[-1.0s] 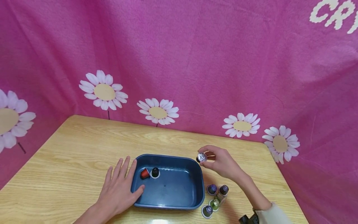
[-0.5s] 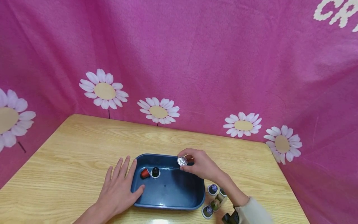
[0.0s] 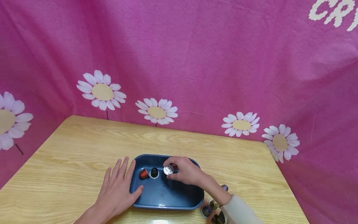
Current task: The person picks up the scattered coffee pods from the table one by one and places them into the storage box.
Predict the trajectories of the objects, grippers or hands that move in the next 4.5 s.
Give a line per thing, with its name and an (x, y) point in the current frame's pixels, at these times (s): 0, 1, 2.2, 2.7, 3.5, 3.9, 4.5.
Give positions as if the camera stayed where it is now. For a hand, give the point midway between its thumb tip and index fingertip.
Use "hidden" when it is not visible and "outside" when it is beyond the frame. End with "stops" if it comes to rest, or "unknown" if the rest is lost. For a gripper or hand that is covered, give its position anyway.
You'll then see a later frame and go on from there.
right hand: (168, 169) (164, 171) (179, 163) (207, 161) (227, 180) (224, 184) (222, 184)

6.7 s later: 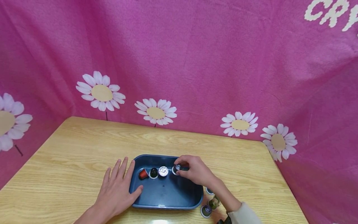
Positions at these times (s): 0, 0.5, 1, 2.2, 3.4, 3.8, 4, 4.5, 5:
black coffee pod with lilac top: (176, 169) (173, 173) (170, 175) stops
dark blue coffee pod: (210, 191) (210, 191) (210, 191) (210, 191) (210, 191) (210, 191) (210, 191) (211, 188) (212, 182)
right hand: (178, 166) (174, 171) (170, 173) (189, 161) (213, 180) (212, 181) (210, 182) (211, 184) (212, 178)

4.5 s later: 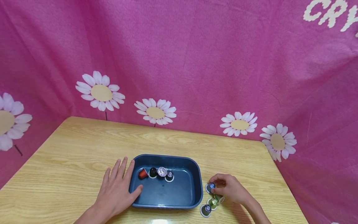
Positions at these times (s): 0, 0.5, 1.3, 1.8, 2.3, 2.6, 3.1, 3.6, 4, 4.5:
dark blue coffee pod: (210, 187) (212, 181) (206, 172) (194, 169) (186, 170) (183, 173) (179, 174) stops
right hand: (210, 183) (212, 177) (205, 169) (195, 166) (186, 167) (182, 170) (179, 171) stops

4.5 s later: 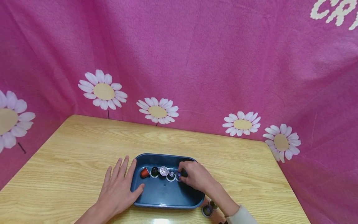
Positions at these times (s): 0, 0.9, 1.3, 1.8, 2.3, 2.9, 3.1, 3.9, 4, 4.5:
matte olive coffee pod: (220, 197) (220, 197) (220, 197) (220, 197) (220, 197) (221, 198) (221, 198) (225, 183) (221, 179) (196, 174)
right hand: (181, 172) (198, 166) (211, 177) (218, 189) (218, 196) (218, 197) (217, 197) (221, 181) (218, 178) (194, 173)

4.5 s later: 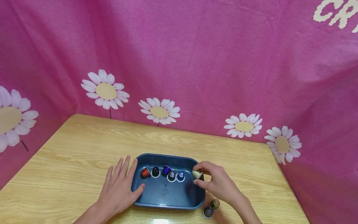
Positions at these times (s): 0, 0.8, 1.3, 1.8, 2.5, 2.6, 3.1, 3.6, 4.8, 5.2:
matte olive coffee pod: (197, 174) (161, 180) (153, 185) stops
right hand: (195, 174) (161, 179) (154, 183) (154, 185) (154, 185) (154, 184) (171, 179) (200, 180) (209, 198) (209, 203)

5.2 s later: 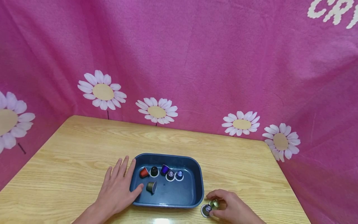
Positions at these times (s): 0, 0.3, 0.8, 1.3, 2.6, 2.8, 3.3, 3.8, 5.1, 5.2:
shiny green coffee pod: (214, 203) (214, 204) (215, 201) (221, 183) (172, 182) (168, 184) (164, 188) stops
right hand: (208, 201) (210, 203) (213, 199) (217, 181) (171, 181) (168, 183) (165, 186) (163, 188) (187, 180) (195, 179)

